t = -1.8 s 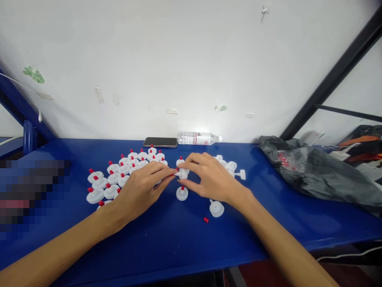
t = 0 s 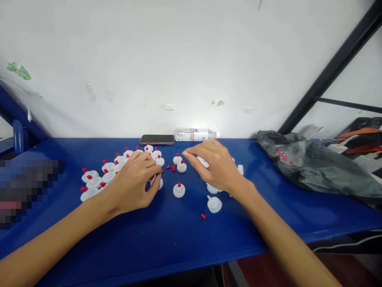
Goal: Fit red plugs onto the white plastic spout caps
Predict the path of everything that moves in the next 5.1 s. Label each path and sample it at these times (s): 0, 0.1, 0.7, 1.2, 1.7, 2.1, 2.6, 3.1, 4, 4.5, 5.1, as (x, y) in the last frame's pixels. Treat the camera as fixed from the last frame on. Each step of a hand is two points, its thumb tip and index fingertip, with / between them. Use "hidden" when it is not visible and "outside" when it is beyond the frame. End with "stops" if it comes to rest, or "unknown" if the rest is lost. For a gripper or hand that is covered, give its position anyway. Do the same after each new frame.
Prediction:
white spout cap: (214, 205) (214, 205) (214, 205) (214, 205) (209, 195) (174, 163) (165, 165) (168, 164) (156, 175) (164, 167) (164, 173)
small red plug: (168, 167) (168, 167) (168, 167) (167, 168) (165, 167) (162, 166) (156, 166) (154, 163) hidden hidden (147, 176)
left hand: (159, 176)/(157, 183) (158, 177)/(157, 183) (167, 176)/(166, 173) (159, 175)/(165, 177) (166, 174)/(171, 173) (162, 165)/(164, 162) (163, 168)/(165, 163) (156, 167)/(161, 163) (152, 170)/(144, 187) (155, 167)/(145, 190) (155, 176)/(149, 192)
right hand: (186, 158)/(183, 158) (187, 158)/(184, 160) (183, 163)/(183, 168) (209, 191)/(202, 185) (209, 197)/(202, 186) (177, 169)/(173, 156) (171, 173)/(166, 157) (172, 170)/(167, 154) (160, 182)/(153, 166) (163, 177)/(160, 160) (162, 181)/(156, 164)

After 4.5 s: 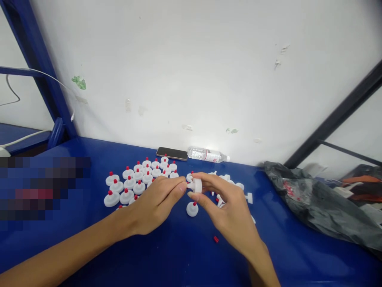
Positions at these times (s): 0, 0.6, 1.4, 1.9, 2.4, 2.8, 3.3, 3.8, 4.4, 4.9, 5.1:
white spout cap: (196, 185) (195, 190) (186, 178) (180, 185) (175, 188) (176, 177) stops
white spout cap: hidden hidden (224, 210) (224, 210) (226, 210) (215, 215) (212, 215) (213, 209) (210, 192) (204, 196) (206, 190)
small red plug: hidden (184, 191) (180, 178) hidden hidden hidden hidden hidden hidden hidden hidden
left hand: (187, 183)/(175, 203) (183, 191)/(177, 205) (181, 178)/(180, 182) (177, 184)/(176, 186) (173, 183)/(177, 185) (182, 193)/(189, 188) (180, 194)/(186, 193) (179, 192)/(190, 193) (190, 192)/(196, 188) (188, 194)/(201, 192) (187, 191)/(200, 188)
right hand: (192, 193)/(190, 177) (192, 197)/(187, 180) (210, 176)/(205, 173) (227, 174)/(222, 179) (231, 207)/(229, 210) (220, 214)/(216, 212) (215, 220)/(212, 213) (215, 208)/(213, 207) (210, 194)/(205, 185) (201, 201)/(198, 191) (200, 198)/(202, 186)

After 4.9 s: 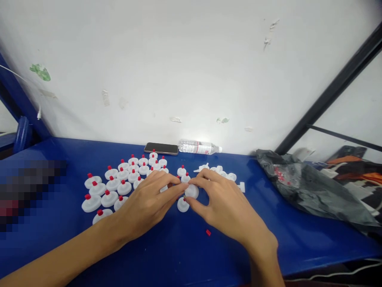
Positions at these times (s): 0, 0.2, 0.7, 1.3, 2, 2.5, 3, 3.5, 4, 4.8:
white spout cap: (192, 191) (193, 185) (191, 189) (188, 192) (172, 191) hidden hidden hidden (162, 201) (162, 201)
white spout cap: hidden hidden hidden hidden (211, 192) (214, 191) (213, 195) (205, 181) (196, 182) (191, 182)
small red plug: (181, 186) (180, 186) (179, 187) (176, 192) (175, 180) hidden hidden hidden hidden hidden
small red plug: (176, 198) (176, 198) (176, 198) (176, 198) (176, 198) (176, 198) (176, 198) (177, 188) (179, 179) (181, 182)
left hand: (175, 191)/(188, 188) (174, 188)/(188, 184) (177, 190)/(179, 194) (163, 192)/(172, 199) (169, 185)/(162, 194) (163, 199)/(158, 205) (174, 197)/(174, 198) (173, 199)/(177, 203) (177, 181)/(181, 180) (182, 182)/(183, 184)
right hand: (190, 197)/(187, 187) (188, 194)/(190, 181) (183, 202)/(188, 184) (177, 208)/(183, 185) (211, 177)/(209, 177) (215, 193)/(214, 190) (213, 193)/(215, 197) (206, 184)/(211, 188) (194, 190)/(189, 177) (189, 192)/(185, 176)

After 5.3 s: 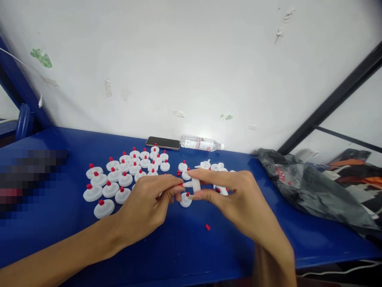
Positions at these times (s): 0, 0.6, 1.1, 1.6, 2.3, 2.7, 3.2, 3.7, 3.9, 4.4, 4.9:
white spout cap: (195, 184) (192, 183) (178, 183) (177, 187) (187, 180) stops
white spout cap: hidden hidden (226, 194) (226, 195) (221, 190) (214, 189) (206, 187) (204, 190) (202, 190) (197, 192) (194, 182)
small red plug: (181, 185) (181, 177) (180, 172) (185, 184) (193, 186) stops
small red plug: (208, 227) (208, 227) (208, 227) (208, 227) (209, 229) (201, 216) (191, 187) (190, 188) (189, 190) (185, 192) (184, 180)
left hand: (177, 184)/(185, 193) (182, 182)/(179, 202) (175, 179)/(180, 178) (175, 181)/(183, 177) (202, 236)/(211, 233) (200, 217)/(203, 215) (187, 189)/(191, 185) (190, 191)/(195, 183) (187, 193)/(194, 188) (178, 190)/(191, 192) (182, 182)/(189, 179)
right hand: (194, 192)/(185, 175) (190, 191)/(182, 175) (223, 184)/(218, 177) (229, 193)/(227, 187) (223, 192)/(220, 187) (213, 193)/(216, 189) (205, 196)/(209, 188) (202, 201)/(206, 190) (202, 202)/(200, 186) (195, 201)/(189, 182) (191, 191)/(187, 173)

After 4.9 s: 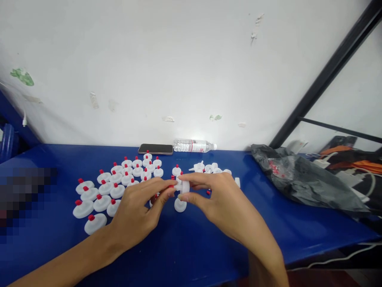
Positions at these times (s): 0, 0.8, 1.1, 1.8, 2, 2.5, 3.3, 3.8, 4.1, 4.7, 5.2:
white spout cap: (184, 187) (157, 197) (157, 199) (161, 197) (162, 196) (162, 196) (162, 196) (162, 196) hidden hidden hidden
white spout cap: hidden (224, 196) (221, 197) (205, 202) (204, 202) (199, 200) (194, 212) (192, 205) (190, 198) (187, 206) (191, 210)
small red plug: (174, 186) (165, 189) stops
small red plug: (204, 201) (204, 201) (204, 201) (196, 204) (190, 203) (190, 203) (181, 213) (181, 206) (177, 199) (174, 206) (179, 212)
left hand: (171, 189)/(177, 185) (168, 190)/(171, 191) (167, 191)/(175, 185) (175, 206)/(189, 205) (181, 215)/(190, 214) (181, 217)/(186, 211) (179, 214)/(176, 222) (180, 208)/(181, 209) (178, 202)/(179, 199) (164, 204)/(176, 210) (174, 210)/(179, 219)
right hand: (180, 197)/(176, 178) (231, 199)/(226, 191) (225, 198)/(222, 194) (206, 200)/(208, 200) (204, 199)/(208, 200) (198, 199)/(202, 200) (192, 212)/(195, 211) (191, 215)/(188, 204) (188, 209)/(185, 193) (180, 222)/(181, 203) (185, 227)/(183, 210)

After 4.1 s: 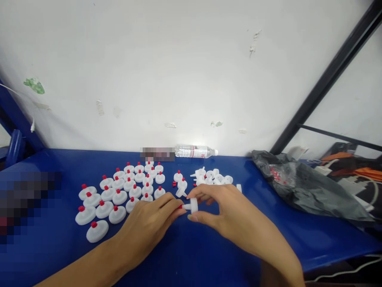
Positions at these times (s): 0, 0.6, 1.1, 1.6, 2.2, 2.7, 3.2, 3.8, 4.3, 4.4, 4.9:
white spout cap: (193, 206) (191, 214) (194, 218) (201, 217) stops
white spout cap: (239, 187) (239, 187) (239, 187) (239, 187) (239, 187) (239, 215) (233, 206) (224, 201) (223, 201) stops
small red plug: (181, 206) (178, 213) (183, 220) (193, 214) (203, 210) stops
left hand: (181, 209)/(182, 206) (168, 211)/(180, 217) (177, 218)/(182, 227) (181, 215)/(188, 209) (179, 214)/(180, 222) (179, 215)/(184, 220) (181, 216)/(182, 225) (172, 190)/(179, 186) (171, 192)/(178, 187) (170, 192)/(178, 189) (172, 192)/(178, 191)
right hand: (192, 216)/(188, 200) (184, 230)/(185, 211) (189, 236)/(186, 217) (201, 226)/(197, 214) (220, 190)/(216, 188) (232, 212)/(230, 201) (229, 201)/(225, 197) (220, 196)/(214, 195) (217, 197)/(212, 197) stops

